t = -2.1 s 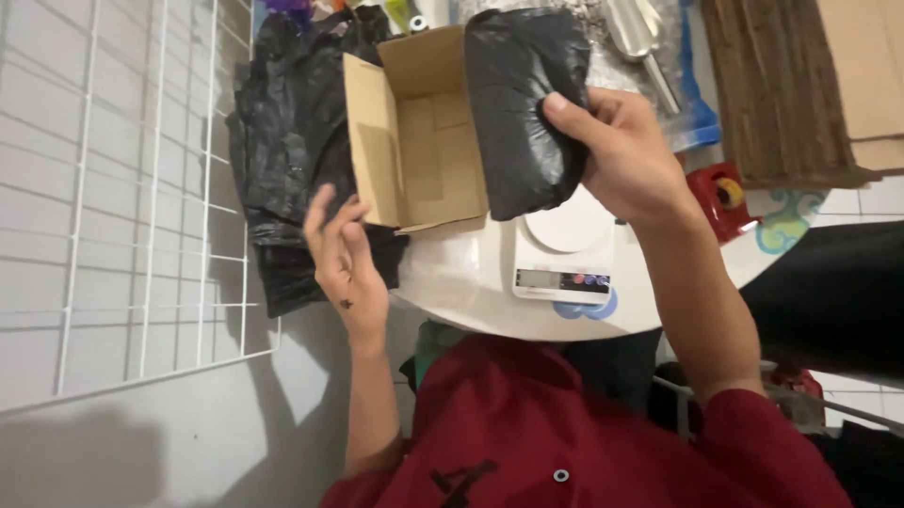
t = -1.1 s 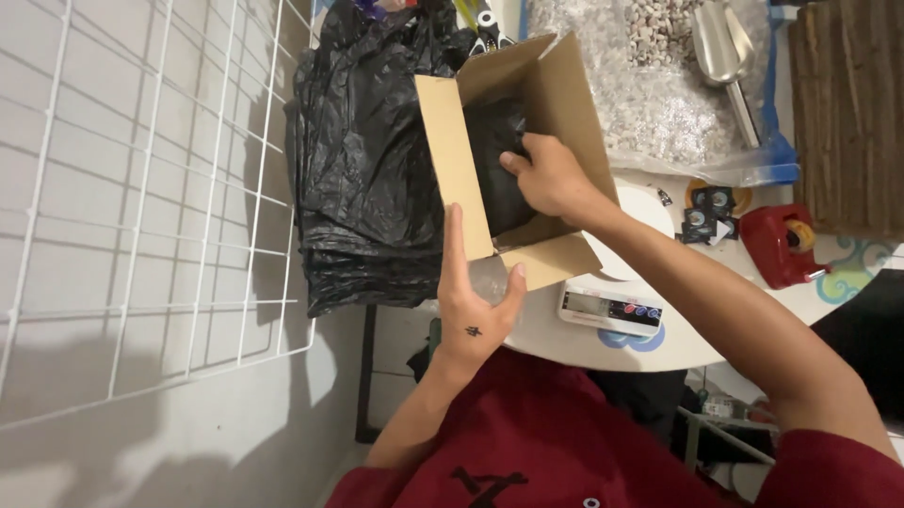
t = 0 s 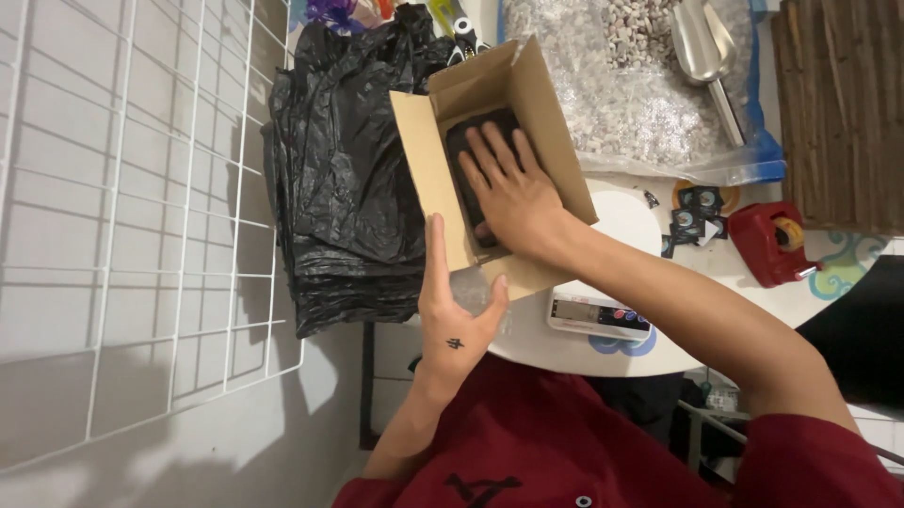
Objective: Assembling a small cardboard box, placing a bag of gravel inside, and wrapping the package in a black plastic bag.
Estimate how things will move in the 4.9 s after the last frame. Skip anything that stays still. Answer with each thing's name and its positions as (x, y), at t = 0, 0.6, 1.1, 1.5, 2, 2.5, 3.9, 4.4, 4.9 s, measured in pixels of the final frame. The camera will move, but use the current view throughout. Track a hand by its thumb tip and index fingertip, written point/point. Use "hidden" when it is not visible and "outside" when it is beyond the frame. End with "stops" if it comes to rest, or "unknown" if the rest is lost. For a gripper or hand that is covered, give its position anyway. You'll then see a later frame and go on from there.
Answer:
small black sticker with round logo: (667, 246) (667, 246) (667, 246) (678, 243) (699, 232) (489, 161) (486, 186) stops
left hand: (500, 279)/(430, 218) (498, 266)/(459, 225) (711, 366)/(706, 329) (710, 357)/(711, 321) (606, 344)/(593, 301) (490, 284)/(457, 268) (485, 245)/(409, 199) (486, 246)/(419, 196) (497, 243)/(484, 150)
right hand: (483, 233)/(465, 157) (587, 177)/(567, 141) (733, 270)/(735, 249) (673, 256)/(681, 234) (692, 240)/(711, 233) (502, 166)/(496, 162) (539, 227)/(581, 152) (537, 225)/(560, 165) (546, 226)/(566, 171)

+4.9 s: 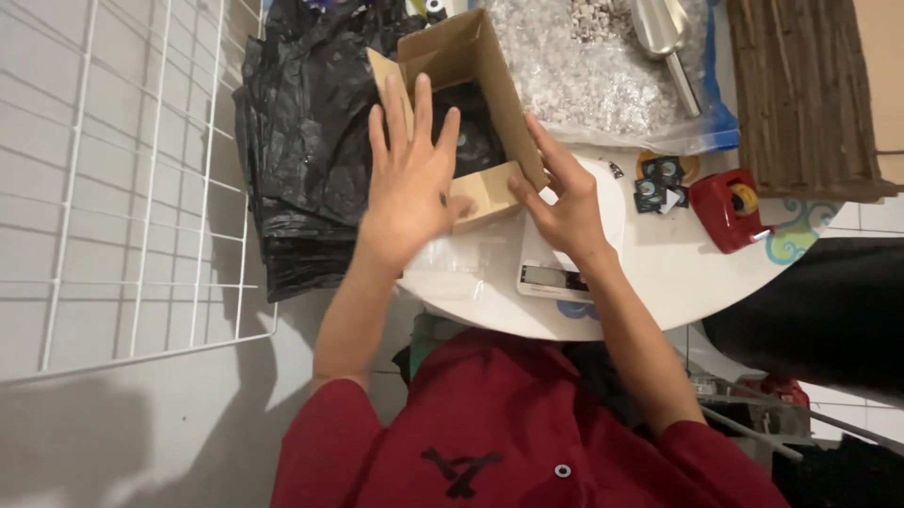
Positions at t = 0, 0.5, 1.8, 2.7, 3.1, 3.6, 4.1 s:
small cardboard box: (463, 120) (458, 121) (444, 131) (458, 125) (455, 128) (446, 129) (449, 133)
left hand: (469, 199)/(453, 104) (450, 75)/(437, 19) (392, 113)/(364, 72) (470, 192)/(427, 134) (440, 115)/(437, 95) (458, 126)/(440, 85) (447, 127)/(438, 125)
right hand: (514, 178)/(531, 120) (510, 179)/(515, 131) (456, 162)/(460, 85) (464, 146)/(454, 101) (468, 159)/(450, 114) (472, 165)/(471, 166) (462, 219)/(449, 196)

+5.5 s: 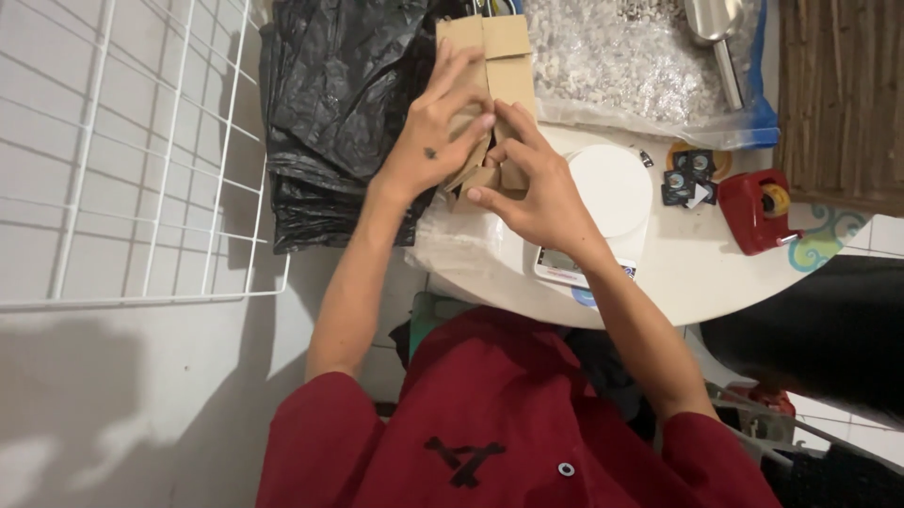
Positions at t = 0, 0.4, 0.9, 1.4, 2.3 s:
small cardboard box: (484, 110) (483, 106) (488, 106) (485, 106) (536, 87)
left hand: (490, 116)/(485, 115) (479, 155)/(496, 112) (466, 143)/(484, 95) (483, 150)/(460, 70) (547, 166)/(468, 62)
right hand: (470, 189)/(490, 175) (473, 195)/(495, 185) (488, 170)/(475, 143) (510, 144)/(548, 86) (568, 161)/(610, 99)

